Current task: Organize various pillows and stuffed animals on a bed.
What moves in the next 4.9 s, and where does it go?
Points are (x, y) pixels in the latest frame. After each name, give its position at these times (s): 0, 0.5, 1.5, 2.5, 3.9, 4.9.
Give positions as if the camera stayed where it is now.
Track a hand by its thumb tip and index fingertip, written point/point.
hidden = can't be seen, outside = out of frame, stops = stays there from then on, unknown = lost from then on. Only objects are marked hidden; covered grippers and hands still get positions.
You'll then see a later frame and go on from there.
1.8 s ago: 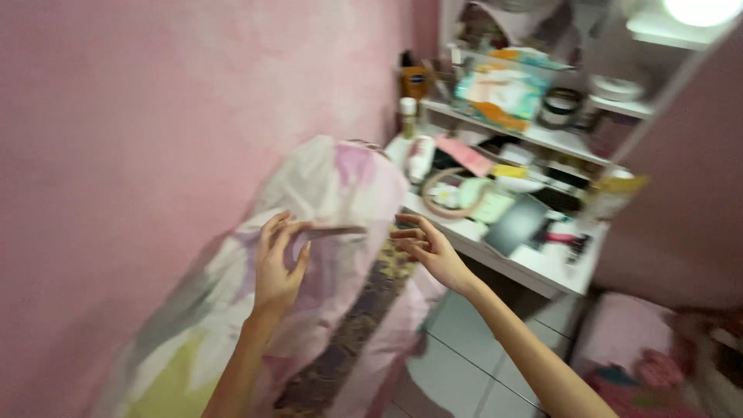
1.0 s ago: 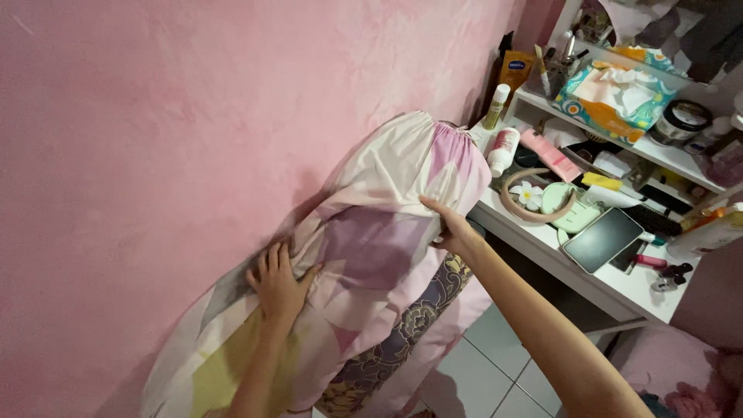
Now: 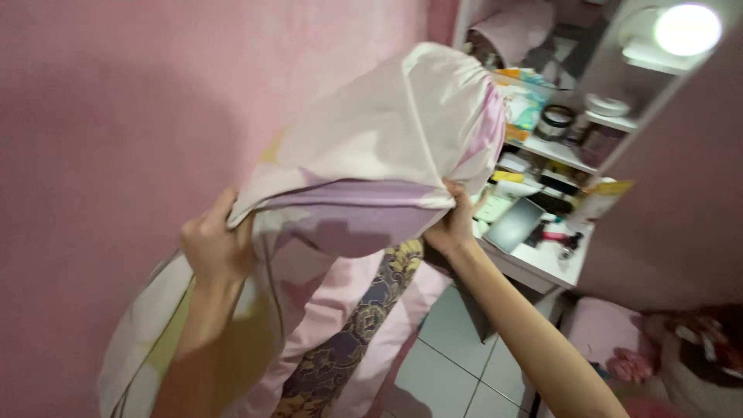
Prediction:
white bolster with purple and yellow flowers: (313, 215) (463, 216) outside (682, 410) stops
left hand: (251, 199)/(239, 203) (540, 196)/(520, 176) outside outside/(704, 406) outside (331, 293)/(326, 275)
right hand: (448, 186)/(417, 173) (665, 237)/(618, 212) outside outside outside (427, 280)/(417, 275)

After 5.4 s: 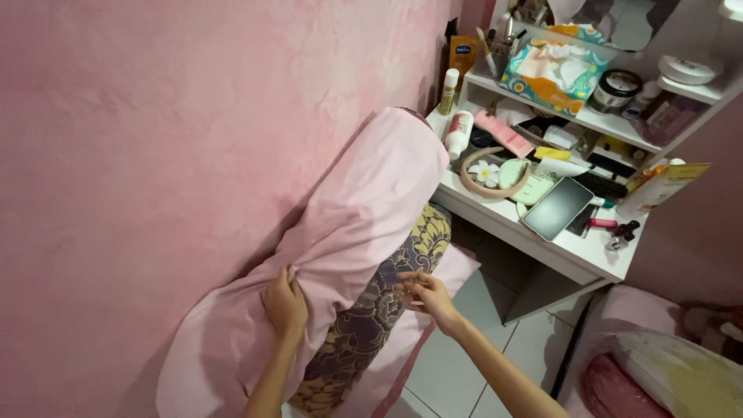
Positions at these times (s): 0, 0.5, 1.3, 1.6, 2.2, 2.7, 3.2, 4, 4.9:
light pink bolster: (308, 261) (327, 270) (403, 283) (548, 305) outside outside stops
left hand: (296, 278)/(295, 272) (316, 276)/(321, 273) (399, 321)/(391, 320) (582, 363)/(606, 367) outside outside unknown
right hand: (407, 281)/(399, 276) (419, 244)/(413, 252) (513, 290)/(490, 276) (668, 361)/(636, 330) outside outside outside outside (568, 290)/(549, 277)

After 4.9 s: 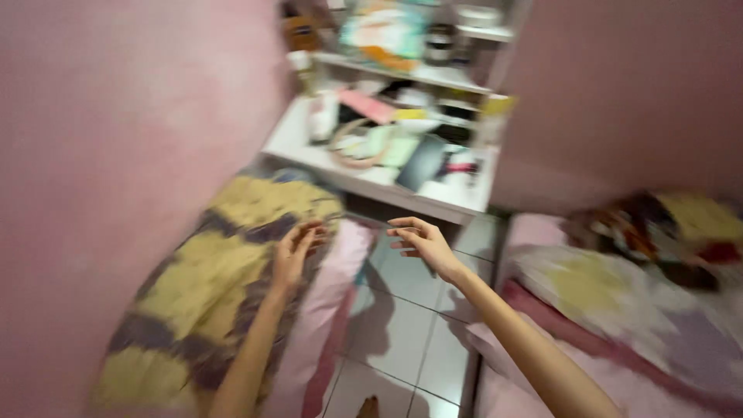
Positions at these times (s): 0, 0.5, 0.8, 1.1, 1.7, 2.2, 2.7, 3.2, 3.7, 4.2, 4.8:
yellow and purple batik pillow: (221, 296) (221, 296) (210, 291) (157, 338) (425, 311) (696, 312) outside outside (628, 239) stops
left hand: (313, 233)/(321, 225) (254, 351)/(220, 320) (216, 344)/(208, 322) (123, 313)/(115, 306) (396, 280)/(395, 265) (661, 246)/(669, 231) (720, 166)/(741, 155) outside (707, 202)/(722, 185) (735, 163)/(738, 153) (644, 190)/(642, 171)
right hand: (402, 230)/(392, 223) (287, 276)/(302, 262) (287, 272)/(310, 258) (298, 229)/(291, 236) (539, 275)/(528, 265) outside outside outside outside outside (695, 230)/(685, 212)

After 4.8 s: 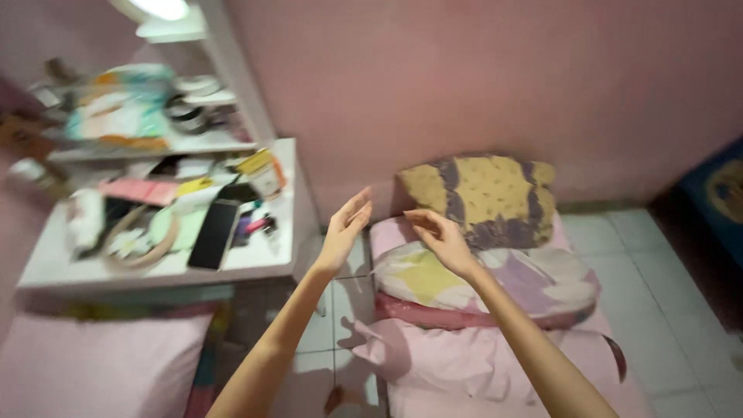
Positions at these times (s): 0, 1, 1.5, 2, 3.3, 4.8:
plain light pink pillow: (104, 362) (104, 362) outside outside (443, 234) (476, 203)
left hand: (366, 211)/(368, 191) outside outside outside (450, 174)/(450, 172) (472, 155)/(472, 142)
right hand: (416, 229)/(407, 215) outside outside (86, 377)/(91, 350) (556, 229)/(577, 239) (509, 176)/(514, 173)

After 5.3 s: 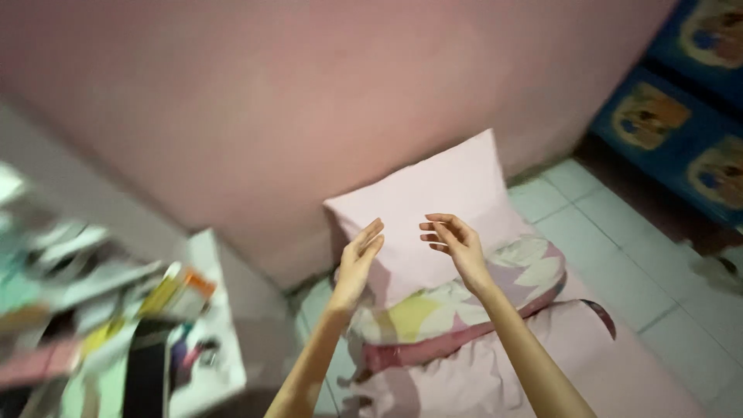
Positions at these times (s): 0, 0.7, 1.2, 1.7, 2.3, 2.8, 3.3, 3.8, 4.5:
pink pillow with blue flowers: outside outside outside outside outside outside (322, 387) (410, 190) (423, 190)
left hand: (379, 239)/(377, 222) outside outside outside outside outside (290, 295)/(272, 288) (398, 122)/(395, 112) (389, 208)/(386, 183)
right hand: (438, 224)/(428, 218) outside outside outside outside outside (413, 283)/(407, 269) (494, 149)/(496, 141) (441, 200)/(448, 176)

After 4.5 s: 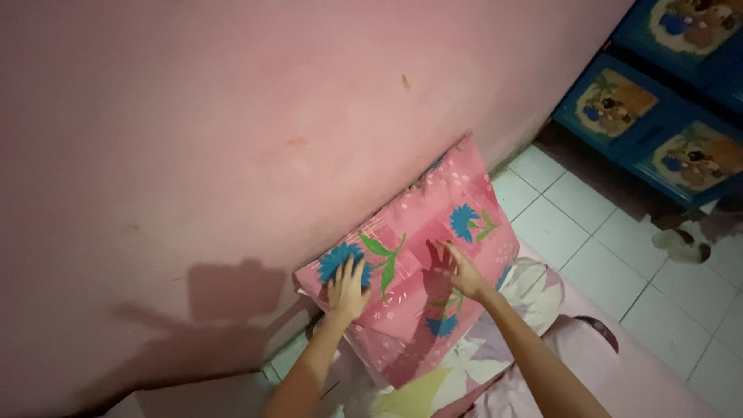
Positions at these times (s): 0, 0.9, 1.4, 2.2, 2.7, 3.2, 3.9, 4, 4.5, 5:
pink pillow with blue flowers: (412, 261) (396, 233) stops
left hand: (373, 291)/(363, 257) (387, 413)/(339, 377) outside outside outside outside unknown
right hand: (437, 274)/(440, 240) (492, 366)/(473, 343) outside outside outside outside outside unknown

